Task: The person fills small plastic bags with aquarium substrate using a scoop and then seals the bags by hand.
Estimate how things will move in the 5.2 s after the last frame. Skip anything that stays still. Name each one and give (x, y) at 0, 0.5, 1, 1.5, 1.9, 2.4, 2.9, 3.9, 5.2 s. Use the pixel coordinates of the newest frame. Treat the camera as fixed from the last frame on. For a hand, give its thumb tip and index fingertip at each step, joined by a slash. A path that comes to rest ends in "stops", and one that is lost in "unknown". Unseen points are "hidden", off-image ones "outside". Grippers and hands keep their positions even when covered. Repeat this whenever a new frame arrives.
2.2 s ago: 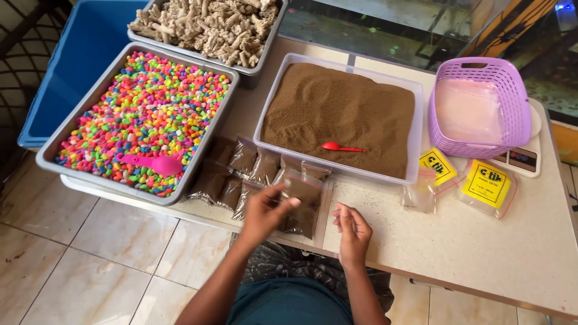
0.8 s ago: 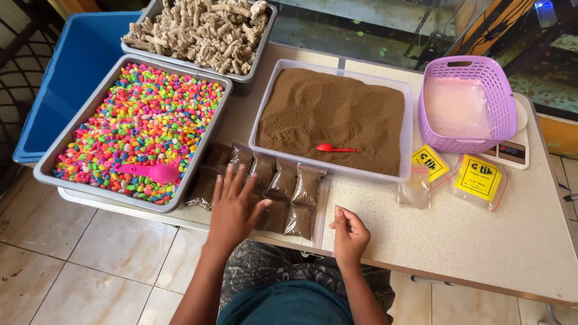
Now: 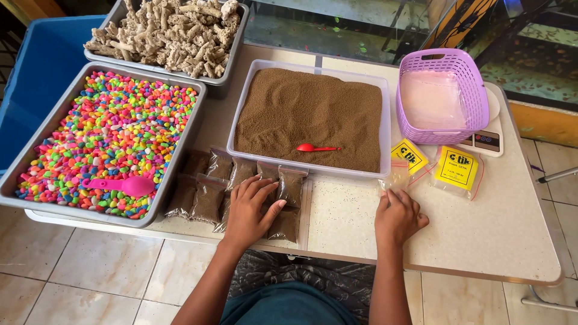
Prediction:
small clear zip bag: (395, 181) (378, 192) (319, 198) (324, 216) (325, 214) (316, 217) (321, 214) (316, 213) (321, 204)
left hand: (283, 203)/(278, 185) (297, 206)/(300, 191) (305, 205)/(312, 196) (312, 216)/(314, 192) (317, 210)/(314, 194) (316, 215)/(309, 200) (320, 218)/(308, 211) (315, 216)/(318, 211) (311, 213)/(309, 215)
right hand: (387, 195)/(389, 191) (382, 198)/(375, 198) (328, 216)/(320, 217) (346, 206)/(337, 204) (326, 216)/(326, 214) (312, 218)/(314, 217) (326, 215)/(326, 211) (322, 216)/(320, 216) (334, 212)/(332, 215)

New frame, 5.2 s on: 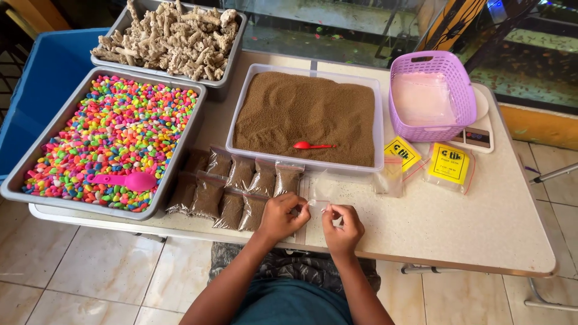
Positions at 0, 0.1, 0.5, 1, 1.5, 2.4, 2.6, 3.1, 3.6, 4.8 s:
small clear zip bag: (317, 195) (316, 197) (313, 194) (323, 200) (315, 210) (311, 205) (309, 200) (310, 200) (312, 204) (319, 189)
left hand: (308, 206)/(306, 208) (306, 207)/(305, 209) (313, 210)/(308, 209) (322, 223)/(317, 200) (302, 202)/(304, 197) (295, 196)/(293, 182) (293, 193)/(289, 180) (291, 193)/(289, 179) (294, 196)/(295, 186) (315, 195)/(304, 173)
right hand: (331, 205)/(329, 208) (327, 210)/(327, 211) (317, 210)/(316, 205) (330, 211)/(326, 206) (324, 211)/(325, 222) (328, 210)/(338, 218) (326, 213)/(335, 218) (333, 209)/(329, 208) (327, 213)/(327, 204) (329, 208)/(339, 191)

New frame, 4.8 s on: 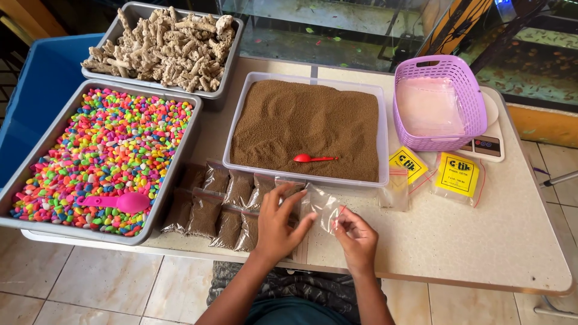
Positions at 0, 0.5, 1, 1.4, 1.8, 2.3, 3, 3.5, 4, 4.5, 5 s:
small clear zip bag: (321, 207) (308, 172) (301, 151) (288, 143) (291, 148) (293, 150) (292, 149) (293, 149) (290, 146) (290, 145) (290, 150)
small red plastic scoop: (312, 159) (312, 159) (312, 159) (312, 159) (312, 158) (315, 158) (314, 159) (317, 150) (314, 159) (322, 142) (303, 151)
left hand: (316, 216)/(304, 191) (315, 194)/(318, 154) (306, 172)/(309, 132) (297, 161)/(295, 131) (301, 166)/(297, 135) (302, 165)/(296, 136) (301, 164)/(296, 135) (301, 165)/(295, 136) (301, 160)/(293, 134) (300, 156)/(288, 135) (302, 161)/(291, 143)
right hand: (331, 225)/(341, 207) (322, 178)/(323, 158) (306, 159)/(307, 142) (315, 150)/(312, 139) (318, 163)/(316, 159) (318, 158)/(316, 155) (322, 160)/(318, 158) (330, 150)/(323, 147) (321, 152)/(318, 158) (336, 136)/(332, 138) (316, 153)/(308, 146)

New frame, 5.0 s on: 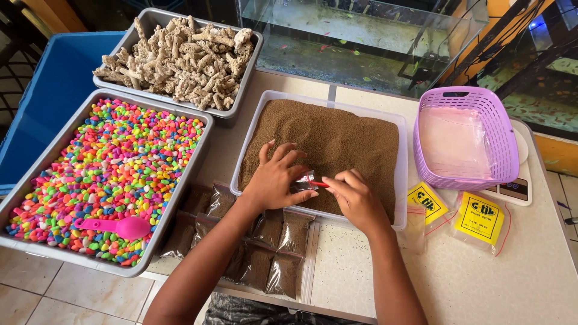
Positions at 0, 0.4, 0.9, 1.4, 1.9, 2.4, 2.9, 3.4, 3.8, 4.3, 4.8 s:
small clear zip bag: (303, 181) (303, 180) (293, 167) (301, 172) (275, 168) (268, 159) (278, 166) stops
small red plastic scoop: (317, 183) (326, 175) (338, 169) (340, 181) (344, 193) (342, 195) (340, 190) (339, 190) (335, 193) (336, 191) (333, 188)
left hand: (314, 195)/(305, 173) (315, 193)/(305, 169) (305, 185)/(297, 153) (311, 187)/(301, 158) (283, 187)/(278, 157) (278, 176)/(273, 148) (285, 186)/(284, 152) stops
right hand: (331, 187)/(323, 179) (348, 180)/(340, 177) (355, 179)/(348, 170) (354, 181)/(349, 177) (350, 183)/(345, 180) (343, 183)/(344, 179) (346, 185)/(340, 182) (345, 182)/(344, 183) (344, 186)/(343, 186) (344, 184)/(338, 173) (342, 186)/(340, 186)

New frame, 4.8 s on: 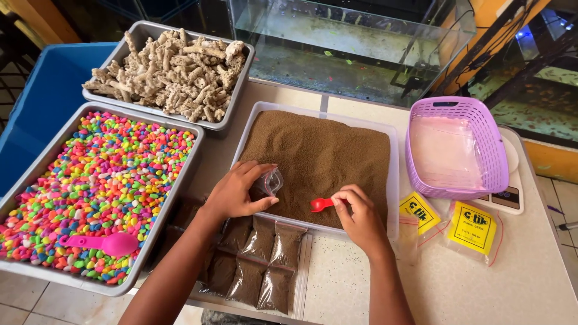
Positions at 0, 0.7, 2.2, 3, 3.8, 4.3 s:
small clear zip bag: (268, 183) (268, 184) (274, 192) (274, 192) (259, 176) (269, 184)
small red plastic scoop: (325, 203) (324, 202) (303, 199) (283, 199) (331, 193) (322, 198)
left hand: (277, 202)/(275, 167) (277, 204)/(275, 169) (284, 214)/(284, 175) (282, 213)/(286, 175) (266, 194)/(263, 157) (278, 204)/(275, 168)
right hand: (335, 199)/(333, 199) (330, 202)/(327, 194) (315, 213)/(319, 206) (303, 217)/(295, 216) (343, 198)/(352, 188) (334, 201)/(331, 195)

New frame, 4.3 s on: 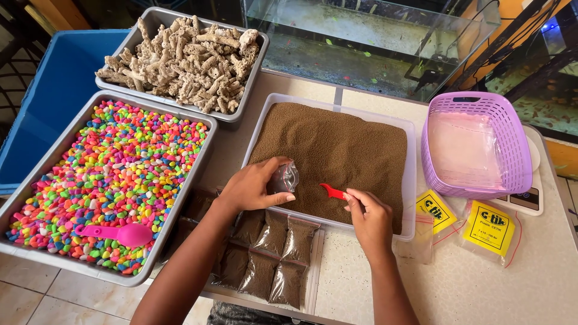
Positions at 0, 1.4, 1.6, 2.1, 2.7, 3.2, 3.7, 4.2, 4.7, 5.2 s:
small clear zip bag: (284, 178) (285, 180) (285, 180) (283, 181) (282, 178) (260, 162) (269, 166) (278, 175) (281, 180) (281, 182)
small red plastic scoop: (337, 193) (334, 189) (337, 184) (300, 191) (324, 176) (326, 193) (328, 197) (327, 191) (323, 182) (286, 189)
left hand: (293, 198)/(290, 162) (295, 200)/(292, 166) (295, 201)/(292, 167) (296, 202)/(292, 168) (292, 195)/(288, 165) (264, 169)/(267, 146) (278, 182)/(273, 156) (290, 193)/(283, 162) (292, 199)/(287, 166) (293, 205)/(290, 167)
right hand: (349, 196)/(346, 190) (345, 199)/(350, 189) (348, 196)/(354, 185) (309, 203)/(310, 185) (346, 199)/(343, 185) (338, 203)/(332, 190) (338, 201)/(333, 192) (350, 195)/(343, 186) (348, 194)/(343, 180) (309, 208)/(299, 194)

